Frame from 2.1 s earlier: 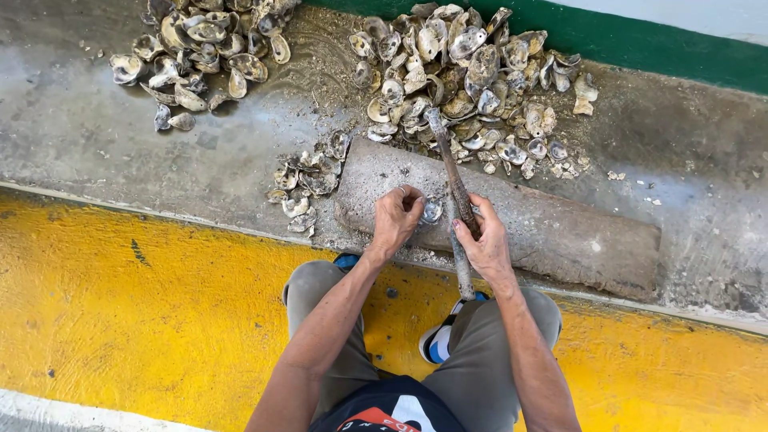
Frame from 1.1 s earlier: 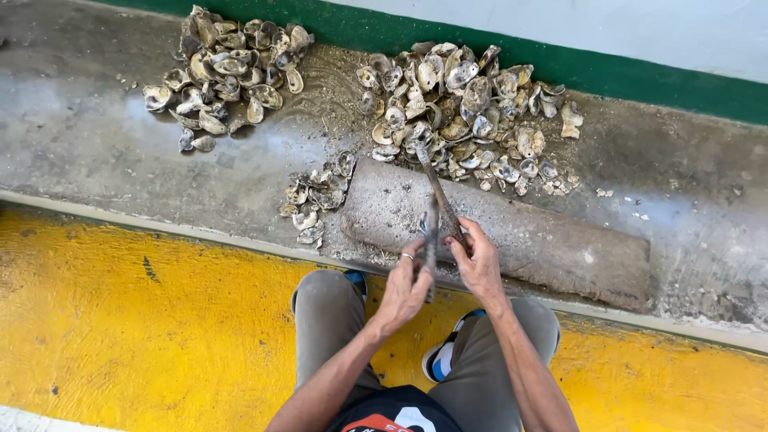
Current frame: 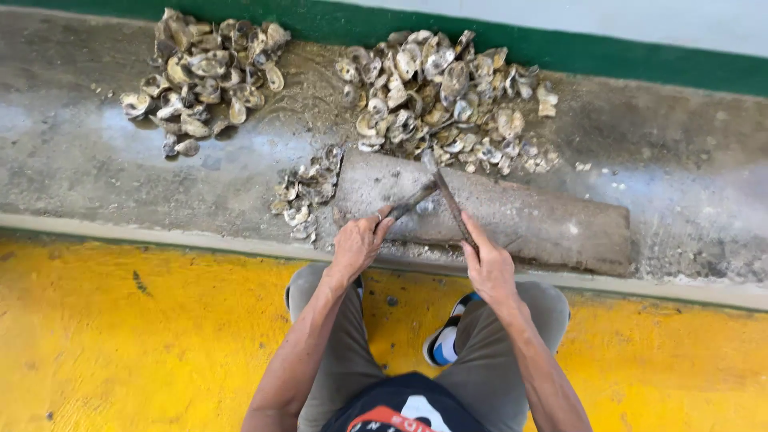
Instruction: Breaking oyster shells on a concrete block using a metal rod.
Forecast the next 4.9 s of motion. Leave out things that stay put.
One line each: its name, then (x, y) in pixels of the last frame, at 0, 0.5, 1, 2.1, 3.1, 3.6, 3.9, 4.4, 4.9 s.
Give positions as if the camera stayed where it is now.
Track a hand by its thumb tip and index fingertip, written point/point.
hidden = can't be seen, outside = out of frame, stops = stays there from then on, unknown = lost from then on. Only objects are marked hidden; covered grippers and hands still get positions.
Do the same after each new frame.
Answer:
hammer with rusty brown handle: (449, 200) (444, 208) (444, 207) (435, 182) (454, 173) (463, 183) stops
grey metal rod: (406, 205) (403, 210) (403, 208) (436, 242) (458, 234) (458, 238) stops
bluish-white oyster shell: (425, 205) (425, 205) (425, 205) (418, 214) (382, 172) (372, 176) (335, 154) hidden hidden
left hand: (391, 218)/(390, 205) (390, 222)/(387, 208) (391, 218)/(388, 205) (417, 229)/(416, 196) (370, 183)/(368, 155) (380, 174)/(380, 175) (339, 156)/(340, 158) (337, 121)/(341, 120) (363, 138)/(359, 134)
right hand: (463, 243)/(467, 213) (460, 250)/(461, 219) (458, 249)/(461, 221) (432, 231)/(445, 213) (453, 216)/(462, 203) (452, 221)/(469, 209) stops

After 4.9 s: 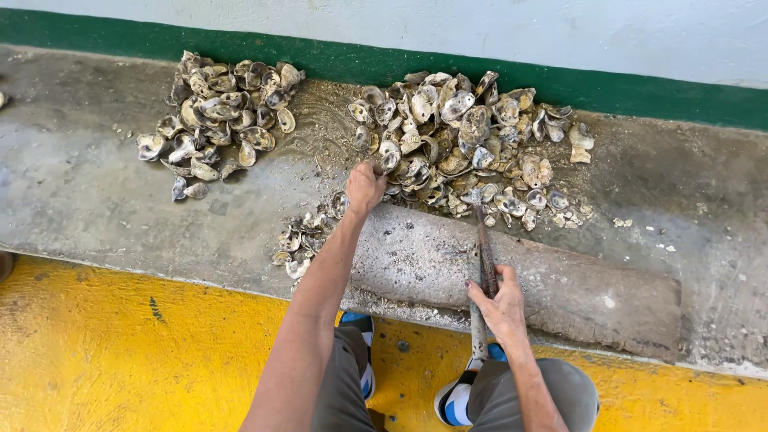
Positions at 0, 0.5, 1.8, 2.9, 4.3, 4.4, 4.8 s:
hammer with rusty brown handle: (484, 242) (484, 243) (499, 233) (527, 240) (451, 258) (448, 262) (469, 260)
grey metal rod: (476, 308) (475, 311) (490, 300) (429, 287) (413, 273) stops
left hand: (384, 180)/(380, 175) (385, 174)/(379, 152) (427, 262)/(419, 254) (415, 301)/(420, 284) (397, 284)/(403, 269) stops
right hand: (470, 285)/(491, 270) (470, 288)/(490, 273) (482, 284)/(508, 267) (506, 282)/(517, 277) (471, 305)/(475, 277) (471, 310)/(473, 279) (481, 319)/(490, 291)

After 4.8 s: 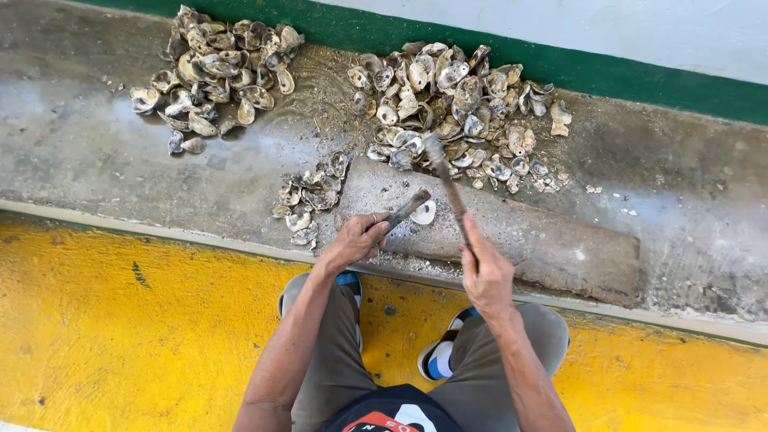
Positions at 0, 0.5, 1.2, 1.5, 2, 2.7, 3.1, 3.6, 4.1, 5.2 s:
hammer with rusty brown handle: (452, 194) (455, 194) (436, 203) (428, 201) (438, 230) (504, 184) (425, 199) (445, 198) (427, 211) (437, 210)
right hand: (461, 248)/(470, 219) (462, 247)/(470, 221) (456, 254)/(459, 221) (449, 251)/(446, 225) (447, 264)/(451, 234) (492, 250)/(519, 222) (443, 254)/(446, 222) (451, 247)/(458, 223) (443, 254)/(444, 220) (450, 249)/(450, 218)

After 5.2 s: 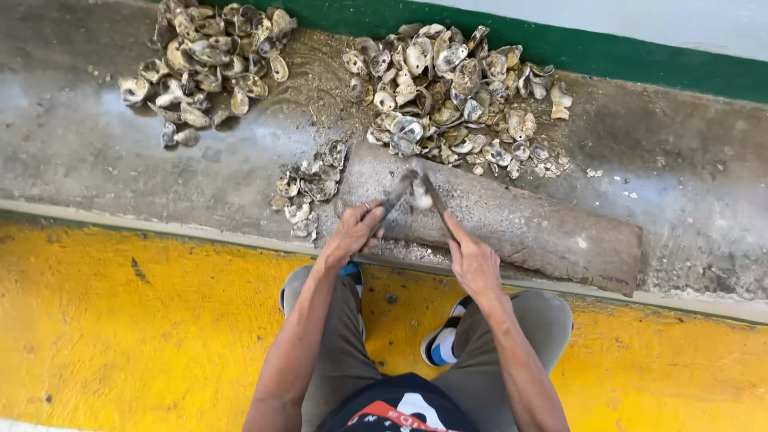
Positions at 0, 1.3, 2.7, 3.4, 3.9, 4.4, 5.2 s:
hammer with rusty brown handle: (437, 204) (467, 179) (474, 185) (472, 177) (448, 188) (440, 186) (450, 207)
grey metal rod: (392, 200) (466, 240) (464, 241) (464, 243) (458, 253) (448, 253) (411, 224)
left hand: (380, 213)/(388, 202) (409, 193)/(410, 190) (404, 148)/(400, 130) (412, 208)/(409, 204) (412, 213)/(408, 208) (440, 267)/(427, 244) (395, 240)/(398, 227)
right hand: (451, 243)/(450, 212) (461, 226)/(473, 215) (461, 224)/(472, 215) (458, 227)/(472, 210) (446, 236)/(461, 214) (438, 234)/(456, 214) (467, 247)/(469, 216)

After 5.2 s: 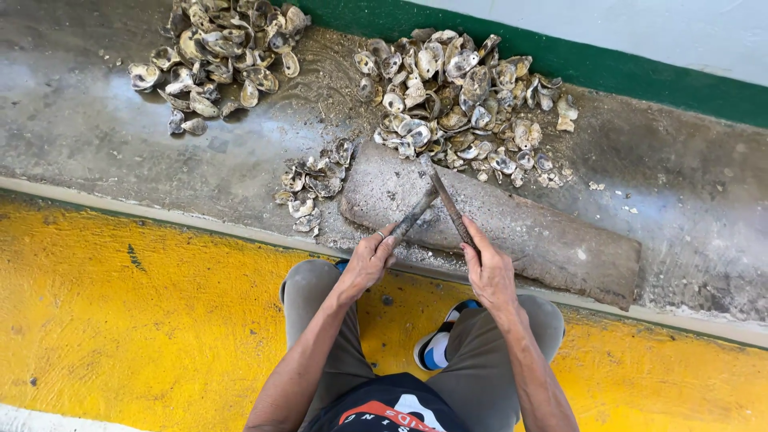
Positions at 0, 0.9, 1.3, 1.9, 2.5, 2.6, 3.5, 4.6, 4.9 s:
hammer with rusty brown handle: (450, 206) (460, 195) (444, 214) (453, 207) (455, 209) (458, 204) (458, 188) (468, 156) (467, 154)
grey metal rod: (409, 221) (413, 216) (410, 217) (412, 216) (410, 215) (414, 217) (444, 250) (458, 222) (453, 221)
dark grey oyster shell: (424, 216) (424, 216) (424, 216) (424, 216) (424, 216) (424, 216) (432, 213) (442, 185) (436, 186)
left hand: (392, 236)/(396, 223) (395, 234)/(396, 221) (393, 233)/(396, 221) (394, 233)/(395, 222) (391, 235)/(391, 225) (398, 238)/(395, 225) (434, 222)/(426, 207) (426, 181)/(431, 182) (460, 225)/(443, 205)
right hand: (464, 247)/(468, 216) (471, 248)/(476, 223) (457, 251)/(458, 220) (466, 251)/(470, 221) (469, 247)/(473, 218) (460, 245)/(461, 234) (443, 233)/(462, 220) (460, 200)/(471, 190) (458, 198)/(470, 188)

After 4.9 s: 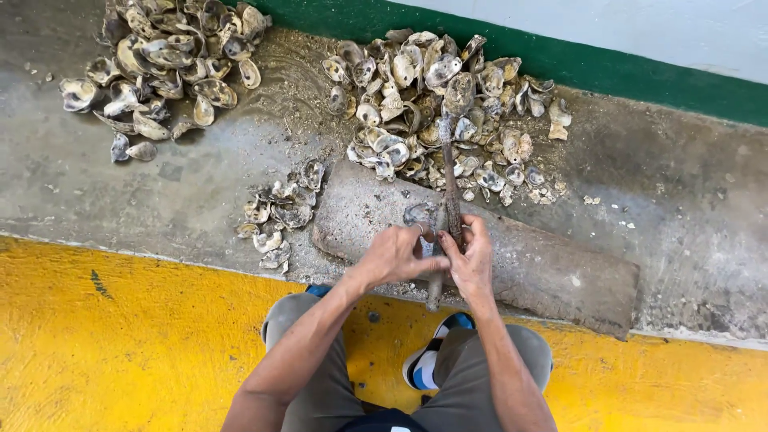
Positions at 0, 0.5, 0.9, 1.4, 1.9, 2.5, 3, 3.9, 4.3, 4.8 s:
hammer with rusty brown handle: (451, 182) (462, 209) (446, 243) (455, 228) (455, 222) (456, 222) (479, 219) (450, 219) (450, 196) (445, 192)
grey metal rod: (437, 258) (405, 219) (400, 226) (409, 222) (407, 221) (407, 218) (404, 217) (405, 219) (427, 241) (430, 261)
left hand: (444, 264)/(425, 238) (387, 240)/(390, 217) (395, 241)/(395, 212) (397, 241)/(400, 209) (397, 239)/(400, 206) (395, 239)/(397, 206) (392, 237)/(395, 208) (393, 241)/(396, 208) (425, 263)/(413, 226) (408, 219)/(394, 208)
right hand: (442, 233)/(455, 220) (464, 263)/(473, 244) (459, 288)/(465, 253) (460, 273)/(470, 239) (460, 268)/(470, 237) (462, 270)/(471, 237) (486, 271)/(497, 239) (456, 264)/(465, 232) (439, 239)/(449, 227) (435, 240)/(452, 225)

